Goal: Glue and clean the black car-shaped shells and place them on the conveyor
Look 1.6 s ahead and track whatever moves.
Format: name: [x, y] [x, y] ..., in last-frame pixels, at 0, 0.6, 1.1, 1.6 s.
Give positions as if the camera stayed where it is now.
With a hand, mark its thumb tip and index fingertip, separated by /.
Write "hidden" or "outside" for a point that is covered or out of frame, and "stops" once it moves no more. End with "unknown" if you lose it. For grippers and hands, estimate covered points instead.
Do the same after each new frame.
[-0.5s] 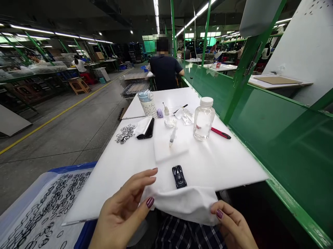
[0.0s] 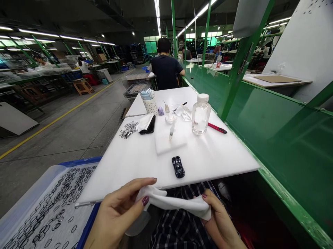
white wiping cloth: [177, 203] [203, 180] [183, 200] [168, 191]
left hand: [146, 195]/[149, 182] [159, 170]/[154, 154] [150, 167]/[145, 152] [156, 175]/[153, 166]
right hand: [205, 194]/[210, 203] [258, 181]/[274, 196] [226, 208]/[241, 219] unknown

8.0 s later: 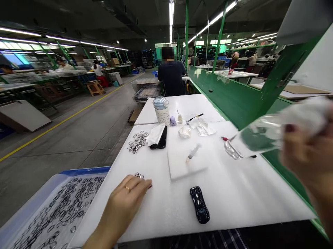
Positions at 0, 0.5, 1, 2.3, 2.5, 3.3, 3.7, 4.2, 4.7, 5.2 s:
white wiping cloth: hidden [253, 130] [300, 220] [190, 198] [212, 187] [223, 202] [218, 206] [215, 204] stops
small black-rimmed oval piece: hidden hidden [178, 192] [181, 201] [187, 202] hidden hidden hidden hidden hidden
left hand: [145, 187]/[152, 184] [153, 196]/[156, 200] [179, 193]/[182, 192] [186, 200]/[186, 195] [186, 202]/[187, 197] [203, 212]/[207, 206] [196, 209]/[198, 194] [201, 221]/[202, 190] [203, 219]/[202, 191] [204, 219]/[202, 193]

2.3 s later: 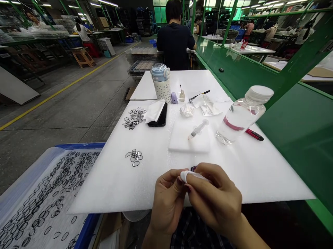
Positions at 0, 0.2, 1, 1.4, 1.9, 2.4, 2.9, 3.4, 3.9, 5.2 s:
white wiping cloth: [190, 176] [215, 167] [222, 180] [217, 183] [214, 181] [214, 180] [213, 180] [236, 165] stops
black car-shaped shell: [195, 170] [195, 170] [200, 179] [200, 181] [200, 182] [202, 180] [201, 180] [202, 181] [200, 180] outside
small black-rimmed oval piece: [182, 180] [188, 181] hidden hidden hidden hidden hidden hidden hidden hidden
left hand: [188, 179]/[188, 173] [188, 180]/[188, 176] [203, 189]/[208, 184] [196, 186]/[199, 172] [200, 196]/[203, 168] [201, 194]/[203, 170] [202, 194]/[203, 171] [205, 191]/[200, 170] [202, 187]/[199, 169] [203, 185]/[196, 172]
right hand: [197, 186]/[188, 179] [217, 176]/[213, 173] [223, 181]/[219, 180] [212, 182]/[210, 182] [219, 186]/[214, 180] [219, 188]/[214, 179] [217, 183]/[213, 177] [221, 192]/[213, 185] [215, 190]/[209, 188] outside/[332, 216]

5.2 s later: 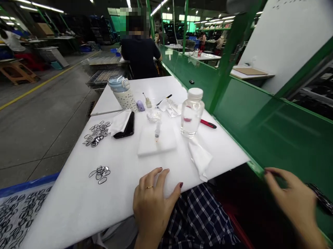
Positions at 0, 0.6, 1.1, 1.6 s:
right hand: [266, 176]/[265, 172] [258, 174]/[252, 172] [257, 176]/[250, 174] [256, 177]/[250, 174]

